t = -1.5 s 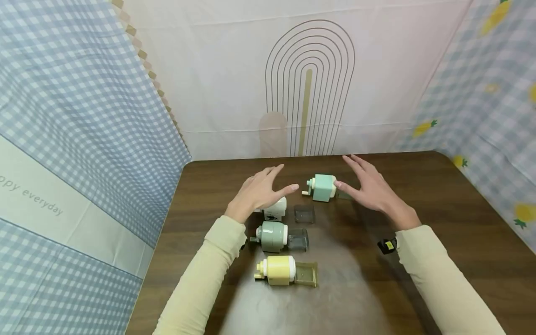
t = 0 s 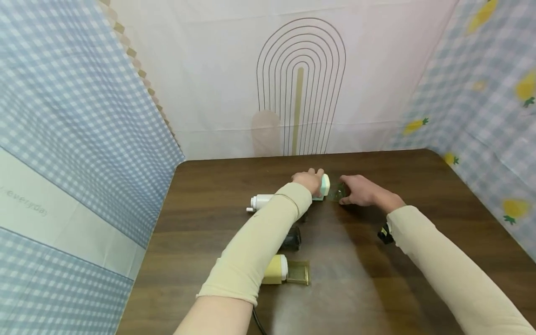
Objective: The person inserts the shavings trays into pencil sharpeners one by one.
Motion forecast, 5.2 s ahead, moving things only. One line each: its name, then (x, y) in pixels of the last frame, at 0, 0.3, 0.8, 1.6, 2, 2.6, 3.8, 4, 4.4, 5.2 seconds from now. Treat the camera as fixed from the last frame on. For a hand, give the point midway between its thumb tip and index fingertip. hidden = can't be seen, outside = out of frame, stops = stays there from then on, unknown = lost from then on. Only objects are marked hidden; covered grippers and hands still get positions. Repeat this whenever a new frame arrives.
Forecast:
left hand: (324, 183) (323, 182) (321, 180) (322, 178) (323, 180) (324, 180) (276, 203) stops
right hand: (340, 191) (335, 191) (334, 192) (330, 193) (324, 194) (323, 189) (326, 191) (311, 196) (302, 210) (291, 212)

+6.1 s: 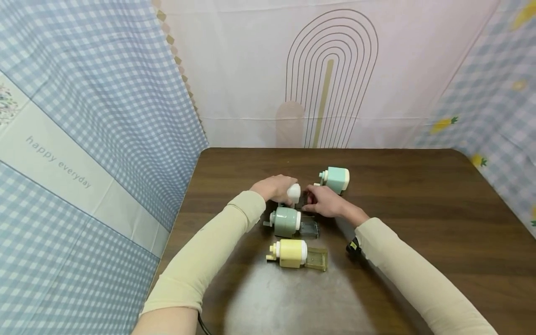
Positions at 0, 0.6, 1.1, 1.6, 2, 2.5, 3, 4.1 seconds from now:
left hand: (297, 195) (297, 196) (297, 195) (297, 192) (297, 193) (298, 191) (309, 193) (297, 222)
right hand: (305, 203) (303, 203) (301, 204) (299, 203) (297, 202) (299, 200) (311, 213) (313, 227)

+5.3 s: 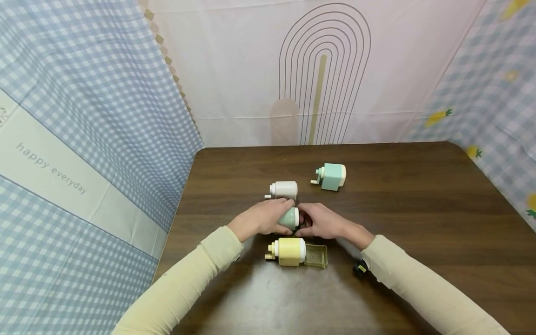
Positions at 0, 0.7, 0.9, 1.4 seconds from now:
left hand: (294, 222) (293, 222) (294, 221) (301, 210)
right hand: (299, 227) (295, 226) (295, 226) (310, 221)

